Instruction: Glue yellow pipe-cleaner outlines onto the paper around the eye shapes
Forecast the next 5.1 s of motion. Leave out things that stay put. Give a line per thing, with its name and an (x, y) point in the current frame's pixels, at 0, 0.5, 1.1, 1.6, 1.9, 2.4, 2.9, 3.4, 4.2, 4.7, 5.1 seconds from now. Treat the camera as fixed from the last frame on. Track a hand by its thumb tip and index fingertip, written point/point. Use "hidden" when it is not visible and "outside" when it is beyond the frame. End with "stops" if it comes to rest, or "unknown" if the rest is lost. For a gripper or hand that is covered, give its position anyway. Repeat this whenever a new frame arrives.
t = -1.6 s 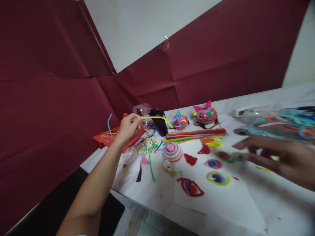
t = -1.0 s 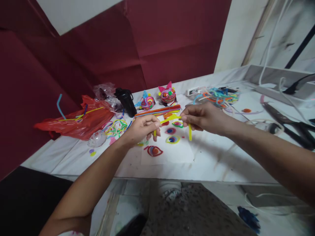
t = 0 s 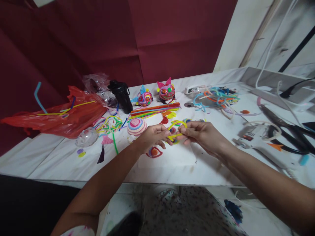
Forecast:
yellow pipe cleaner: (178, 123) (176, 125) (181, 141) (184, 142) (184, 143) (190, 120) (179, 143) (177, 144) (174, 143) (176, 143) (182, 140)
left hand: (175, 133)/(168, 135) (168, 128)/(163, 132) (168, 140)/(170, 143) (170, 143)/(170, 147) (173, 143)/(174, 146) (176, 143)/(177, 143) (166, 139)/(169, 139) (183, 167)/(180, 155) (183, 168)/(178, 149) (184, 171)/(178, 148) (184, 171)/(177, 149)
right hand: (179, 131)/(180, 131) (183, 137)/(183, 134) (192, 139)/(188, 144) (191, 138)/(189, 142) (185, 143)/(183, 144) (183, 140)/(184, 145) (181, 141)/(181, 145) (179, 142)/(180, 147) (177, 141)/(178, 145) (181, 141)/(180, 144) (187, 136)/(184, 140)

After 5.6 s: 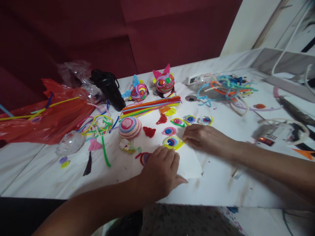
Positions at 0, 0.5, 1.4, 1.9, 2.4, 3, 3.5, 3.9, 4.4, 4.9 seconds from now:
yellow pipe cleaner: (181, 144) (180, 143) (179, 143) (179, 143) (181, 144) (184, 149) (184, 148) (184, 148) (187, 153) (187, 162)
left hand: (187, 183)/(179, 156) (186, 180)/(178, 156) (172, 152)/(169, 139) (171, 149)/(170, 141) (168, 146)/(170, 141) (172, 152)/(174, 149) (171, 149)/(175, 147) (171, 150)/(175, 148) (164, 153)/(168, 142) (168, 165)/(169, 161)

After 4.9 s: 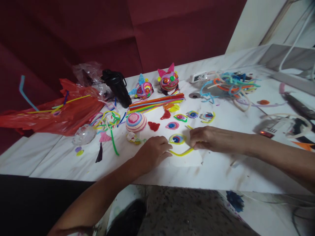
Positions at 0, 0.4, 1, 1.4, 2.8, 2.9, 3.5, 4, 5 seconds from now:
yellow pipe cleaner: (188, 151) (186, 139) (184, 127) (186, 129) (188, 138) (190, 138) (192, 157) (188, 157) (188, 161)
striped pipe-cleaner ball: (136, 122) (136, 122) (136, 122) (136, 122) (131, 119) (130, 119) (132, 123) stops
left hand: (171, 154)/(172, 150) (168, 141)/(168, 145) (174, 131)/(164, 134) (170, 130)/(165, 135) (143, 124)/(144, 125) (143, 124)/(145, 125) (157, 154)/(157, 151) (175, 164)/(177, 161) (181, 159)/(178, 163)
right hand: (191, 146)/(195, 152) (191, 137)/(193, 140) (192, 125)/(191, 129) (194, 132)/(198, 135) (193, 136)/(199, 138) (195, 135)/(200, 138) (200, 153)/(200, 157) (195, 154)/(193, 159) (192, 158)/(196, 167)

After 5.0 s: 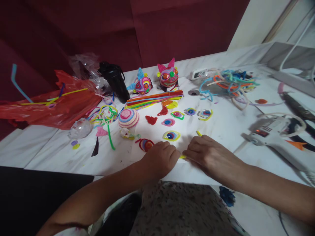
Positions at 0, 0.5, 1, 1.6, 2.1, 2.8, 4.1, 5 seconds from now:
yellow pipe cleaner: (183, 157) (180, 156) (179, 153) (178, 153) (179, 154) (186, 153) (191, 152) (186, 153)
left hand: (176, 154)/(173, 159) (177, 154)/(174, 159) (174, 151)/(176, 154) (179, 174)/(180, 160) (188, 186)/(182, 159) (194, 185)/(183, 156) stops
right hand: (187, 154)/(191, 162) (184, 157)/(185, 166) (187, 153)/(180, 158) (187, 151)/(184, 158) (188, 153)/(186, 162) (190, 149)/(187, 155) (200, 146)/(193, 144) (193, 151)/(188, 153)

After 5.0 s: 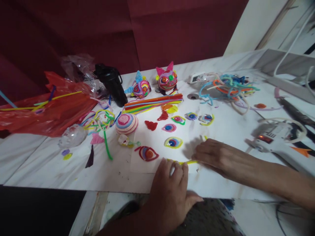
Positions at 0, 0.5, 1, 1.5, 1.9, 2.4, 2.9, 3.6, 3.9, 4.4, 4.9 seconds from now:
yellow pipe cleaner: (191, 162) (188, 161) (187, 160) (187, 162) (186, 163) (187, 155) (185, 160) stops
left hand: (203, 199)/(187, 165) (204, 201)/(187, 165) (175, 166)/(179, 160) (169, 159)/(168, 165) (176, 161)/(172, 167) (170, 156)/(170, 162) (170, 156)/(171, 161) (184, 180)/(178, 165) (188, 186)/(179, 162) (191, 192)/(179, 162) (182, 176)/(179, 162)
right hand: (198, 160)/(193, 162) (193, 156)/(191, 161) (189, 156)/(190, 162) (190, 157)/(192, 163) (189, 157)/(192, 161) (194, 152)/(196, 157) (192, 155)/(194, 163) (190, 155)/(195, 162) (190, 154)/(194, 162) (194, 153)/(193, 162) (190, 155)/(193, 165)

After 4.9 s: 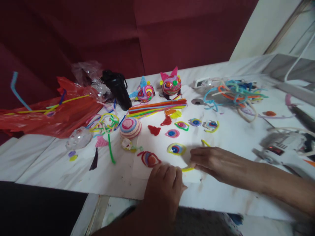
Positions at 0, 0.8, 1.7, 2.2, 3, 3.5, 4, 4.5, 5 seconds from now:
yellow pipe cleaner: (188, 169) (187, 165) (174, 125) (172, 127) (173, 127) (174, 128) (176, 140) (183, 143) (183, 143)
left hand: (184, 184)/(182, 170) (177, 168)/(178, 172) (161, 128)/(166, 129) (161, 129)/(167, 130) (163, 132)/(167, 133) (164, 132)/(168, 134) (170, 150)/(170, 151) (169, 153)/(170, 155) (173, 153)/(172, 155)
right hand: (193, 163)/(196, 174) (196, 166)/(192, 172) (182, 127)/(179, 129) (179, 127)/(177, 130) (179, 126)/(177, 130) (182, 126)/(178, 130) (183, 137)/(180, 141) (193, 141)/(194, 147) (184, 145)/(189, 145)

